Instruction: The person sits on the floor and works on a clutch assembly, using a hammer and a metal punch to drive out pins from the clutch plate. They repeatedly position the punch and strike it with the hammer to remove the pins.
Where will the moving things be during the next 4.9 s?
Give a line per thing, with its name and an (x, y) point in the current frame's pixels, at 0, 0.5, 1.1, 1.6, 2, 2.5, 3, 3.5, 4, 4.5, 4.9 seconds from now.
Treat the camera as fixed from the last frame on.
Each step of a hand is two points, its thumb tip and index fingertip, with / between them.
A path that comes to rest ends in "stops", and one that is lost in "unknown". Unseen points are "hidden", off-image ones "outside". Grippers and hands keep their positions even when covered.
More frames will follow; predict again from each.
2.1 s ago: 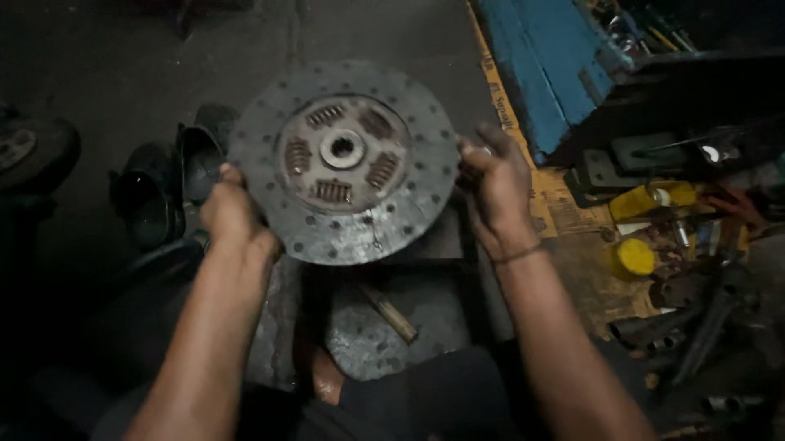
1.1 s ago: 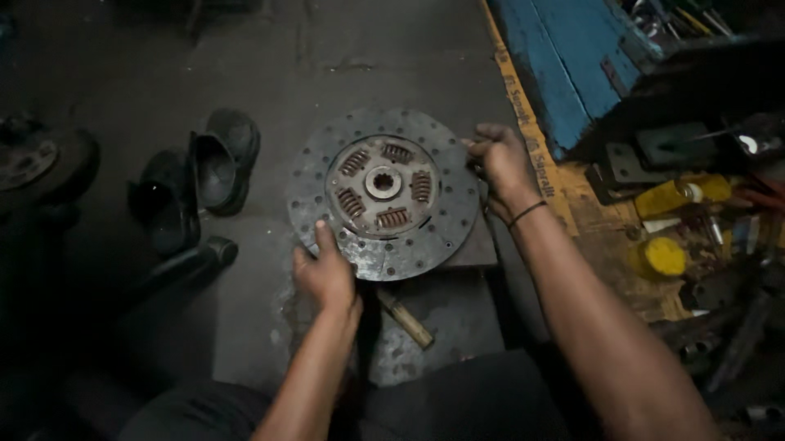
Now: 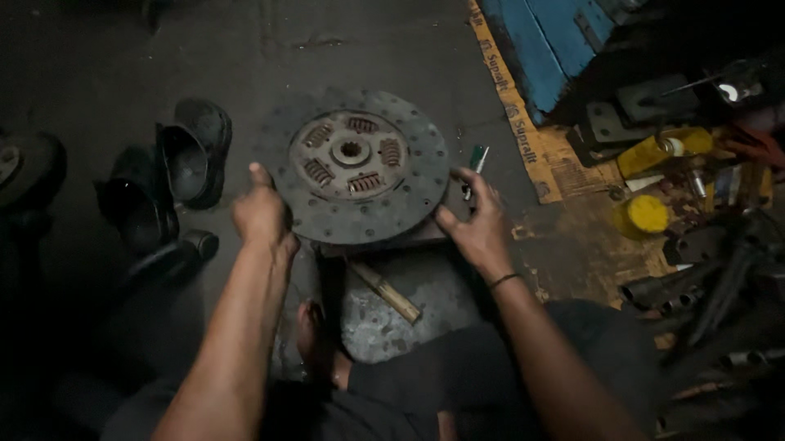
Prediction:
round clutch disc with springs: (353, 163) (294, 154) (320, 174) (309, 164) (288, 142) (267, 273) (274, 271) (330, 267) (341, 234) (350, 228) (349, 230)
steel punch: (473, 181) (474, 196) (459, 205) (464, 227) (483, 205) (432, 213) (447, 228) (453, 225) (444, 210) (457, 206) (490, 196)
left hand: (251, 162)/(275, 185) (164, 182)/(205, 170) (190, 207)/(225, 184) (153, 207)/(204, 180) (149, 176)/(123, 160) (73, 165)/(136, 139) (84, 176)/(161, 164) (209, 197)/(238, 213) (278, 179)/(267, 184) (287, 174)/(272, 180) (290, 169)/(270, 173)
right hand: (440, 211)/(458, 172) (460, 196)/(458, 178) (455, 196)/(442, 183) (437, 219)/(439, 186) (440, 215)/(448, 186) (402, 250)/(424, 246) (411, 260)/(428, 256) (437, 243)/(448, 238) (447, 243)/(446, 231) (455, 246)/(449, 231) (460, 227)/(471, 210)

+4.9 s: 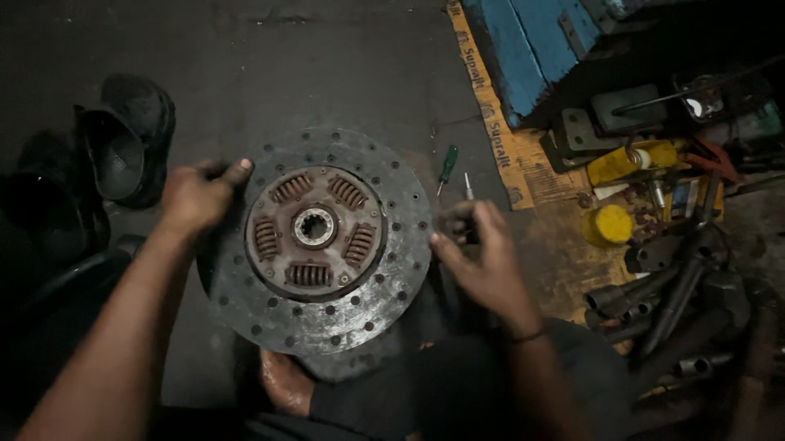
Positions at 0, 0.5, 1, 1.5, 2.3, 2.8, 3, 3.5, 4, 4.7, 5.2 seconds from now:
hammer with wooden handle: hidden hidden hidden hidden hidden (530, 248) (571, 156) (434, 182) (463, 192) (453, 189) (455, 190)
steel punch: (470, 208) (476, 207) (423, 172) (397, 179) (388, 169) (390, 163) (391, 168) (394, 172) (393, 179) (394, 187) (395, 181)
left hand: (247, 166)/(224, 167) (253, 165)/(224, 163) (295, 168)/(283, 152) (406, 198)/(400, 161) (400, 189)/(389, 175) (404, 186)/(387, 173) (400, 188)/(387, 172) (401, 189)/(390, 167) (393, 195)/(394, 177) stops
right hand: (437, 240)/(448, 222) (450, 216)/(466, 178) (406, 177)/(410, 171) (422, 194)/(417, 177) (334, 293)/(331, 281) (556, 256)/(572, 226) (607, 196)/(617, 151) (479, 221)/(479, 151) (492, 233)/(500, 164) (468, 221)/(484, 180) (481, 223)/(489, 170)

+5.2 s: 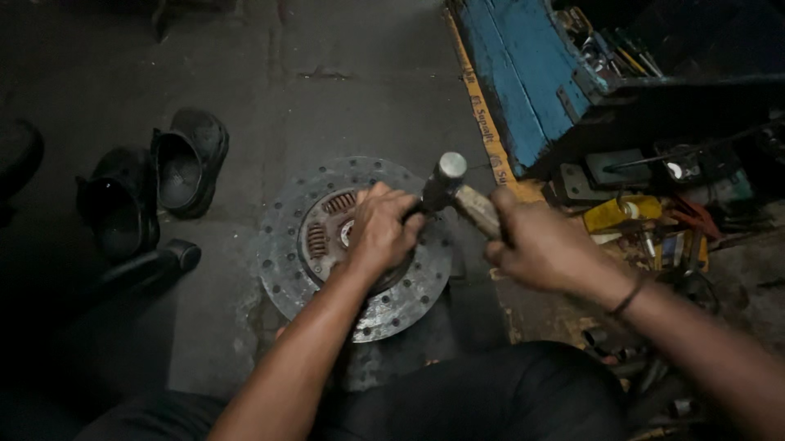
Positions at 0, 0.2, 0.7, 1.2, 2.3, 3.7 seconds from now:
round clutch disc with springs: (356, 247) (356, 247) (356, 247) (356, 247) (356, 247) (327, 223)
hammer with wooden handle: (476, 208) (521, 126) (466, 193) (480, 189) (482, 265) (446, 302)
steel punch: (421, 208) (425, 202) (430, 207) (426, 207) (424, 202) (378, 188)
left hand: (423, 219)/(421, 209) (429, 217)/(422, 204) (433, 221)/(424, 213) (425, 220)/(427, 203) (428, 219)/(421, 203) (390, 208)/(381, 190)
right hand: (493, 244)/(501, 202) (541, 191)/(544, 152) (479, 232)/(490, 195) (499, 231)/(510, 190) (471, 240)/(472, 232) (435, 276)/(433, 274)

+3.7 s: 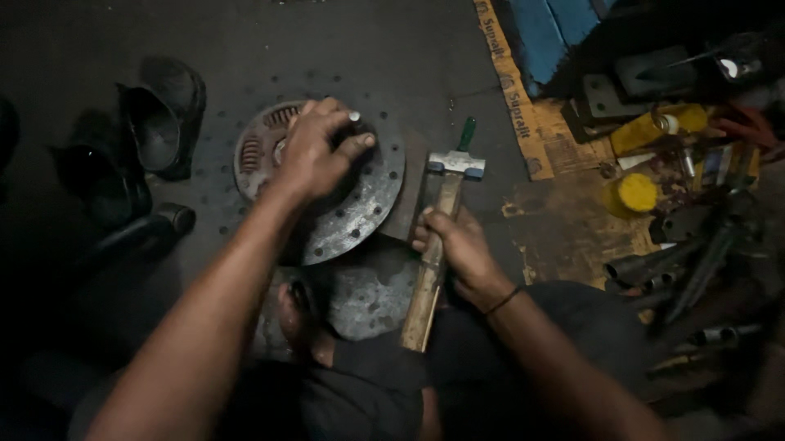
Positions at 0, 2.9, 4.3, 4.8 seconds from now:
round clutch disc with springs: (298, 165) (317, 159) (317, 159) (327, 153)
hammer with wooden handle: (439, 239) outside (453, 67) (500, 212)
steel punch: (353, 121) (380, 134) (388, 122) (385, 127)
left hand: (369, 143)/(359, 124) (386, 154)/(378, 136) (396, 143)/(391, 122) (390, 142)/(391, 118)

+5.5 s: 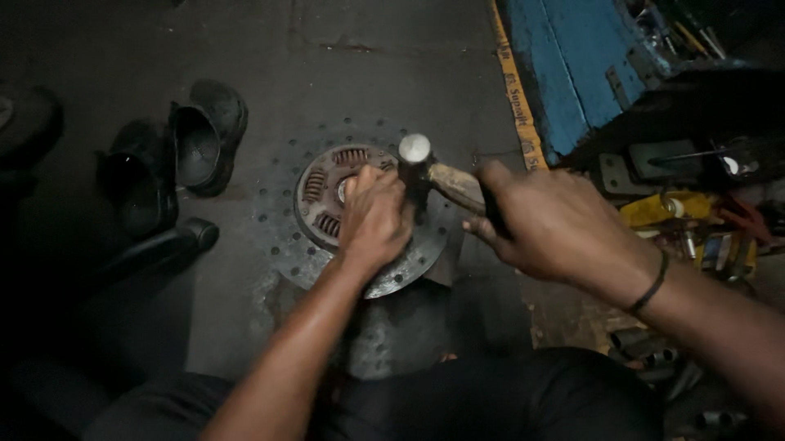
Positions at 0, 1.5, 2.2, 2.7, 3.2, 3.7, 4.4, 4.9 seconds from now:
round clutch disc with springs: (351, 206) (356, 210) (374, 210) (364, 212) (364, 213) (368, 215) (359, 213) (349, 214)
hammer with wooden handle: (460, 187) (505, 279) (463, 286) (448, 275) (444, 277) (450, 274) (450, 274) (458, 271)
steel punch: hidden (416, 188) (385, 160) (394, 186) (395, 193) (389, 185) (410, 202) (416, 204)
left hand: (410, 203)/(410, 194) (434, 196)/(418, 190) (390, 157)/(398, 182) (408, 191)/(401, 201) (409, 197)/(403, 194) (406, 187)/(391, 194) (419, 221)/(416, 203) (414, 262)/(383, 179)
right hand: (469, 232)/(491, 193) (493, 249)/(499, 247) (463, 256)/(466, 238) (453, 246)/(453, 233) (450, 248)/(453, 239) stops

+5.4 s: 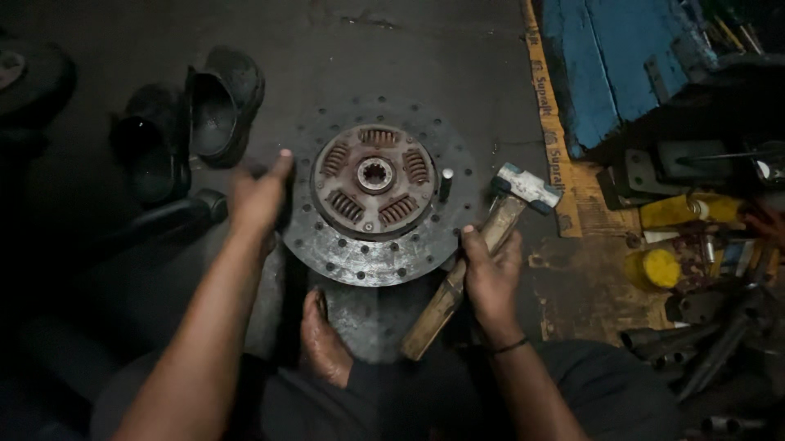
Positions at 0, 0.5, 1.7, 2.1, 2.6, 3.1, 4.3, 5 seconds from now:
hammer with wooden handle: (481, 254) (472, 248) (518, 167) (545, 162) (529, 164) (519, 164) (519, 189) outside
steel punch: (445, 184) (445, 184) (439, 180) (442, 178) (445, 177) (444, 177) (442, 178) (469, 180)
left hand: (291, 152)/(244, 160) (281, 143)/(275, 166) (446, 197)/(440, 153) (447, 194)/(440, 170) (450, 192)/(434, 163) (448, 193)/(434, 154) (447, 204)/(437, 157) (471, 198)/(459, 151)
right hand: (470, 230)/(482, 222) (447, 236)/(474, 229) (509, 216)/(534, 171) (510, 166)/(497, 127) (521, 167)/(537, 145) (523, 208)/(550, 174) (510, 229)/(546, 205) (673, 119)/(707, 40)

